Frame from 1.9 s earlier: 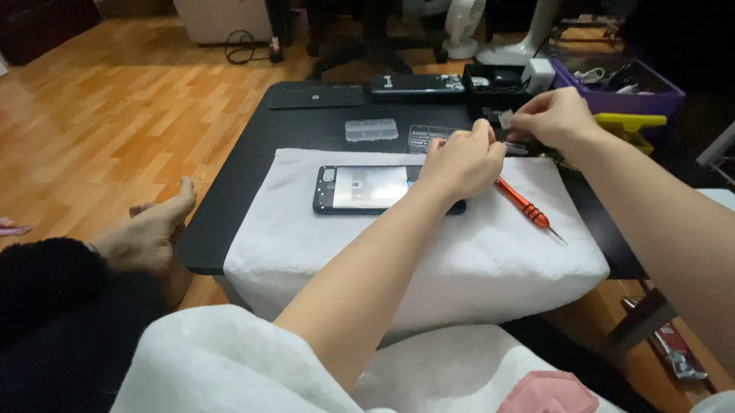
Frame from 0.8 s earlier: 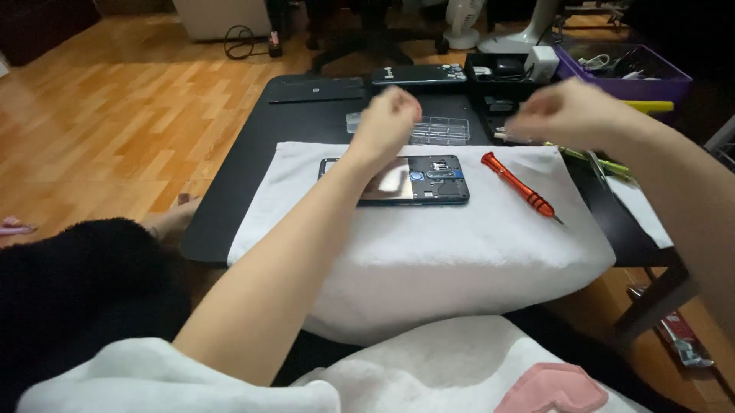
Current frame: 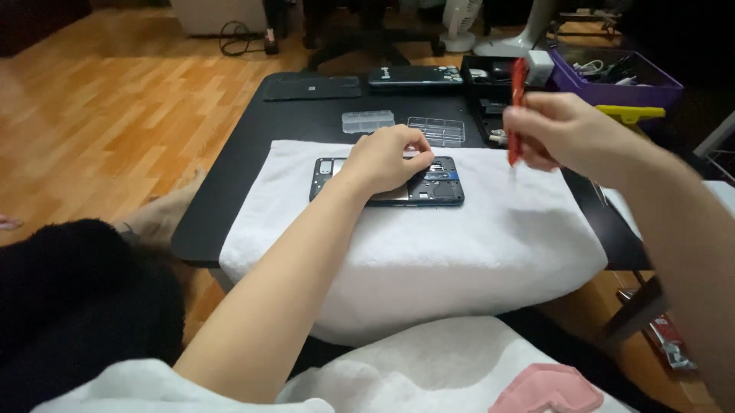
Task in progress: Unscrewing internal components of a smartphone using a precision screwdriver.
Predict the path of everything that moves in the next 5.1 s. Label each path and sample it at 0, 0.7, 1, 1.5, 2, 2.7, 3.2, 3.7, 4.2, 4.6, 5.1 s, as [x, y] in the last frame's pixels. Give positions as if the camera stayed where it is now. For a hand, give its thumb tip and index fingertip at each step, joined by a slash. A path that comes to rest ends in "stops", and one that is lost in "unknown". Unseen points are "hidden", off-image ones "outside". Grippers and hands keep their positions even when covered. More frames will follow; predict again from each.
orange precision screwdriver: [516, 115] [490, 118] [484, 118] [481, 119] [479, 116] [462, 115] [471, 113] [471, 115] [472, 114] [467, 113] [474, 112]
right hand: [509, 115]/[508, 136] [466, 122]/[467, 133] [456, 129]/[463, 132] [455, 130]/[476, 144] [458, 141]/[463, 145] [457, 147]/[486, 41] [446, 142]/[486, 57] [432, 151]/[485, 53] [458, 150]/[489, 57] [466, 148]/[480, 57] [462, 148]/[488, 54]

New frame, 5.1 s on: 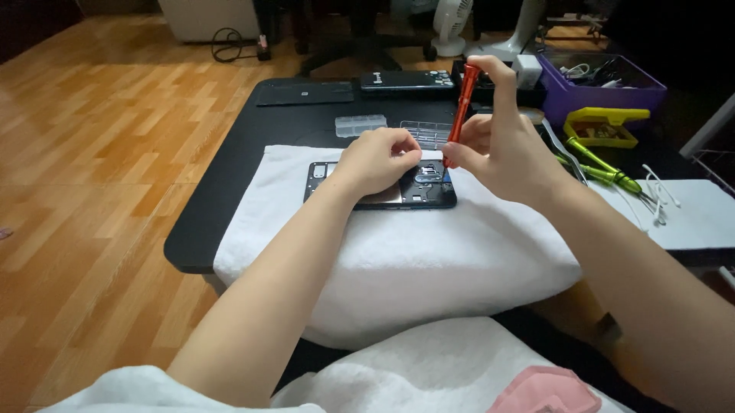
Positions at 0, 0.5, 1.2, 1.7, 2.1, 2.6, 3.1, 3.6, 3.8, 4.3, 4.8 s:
right hand: [450, 152]/[473, 61] [436, 142]/[466, 61] [429, 144]/[465, 56] [432, 146]/[465, 56] [434, 144]/[470, 61] [426, 146]/[465, 58] [448, 146]/[469, 56] [444, 152]/[466, 60] [451, 146]/[477, 60] [454, 147]/[475, 59] [443, 144]/[470, 57]

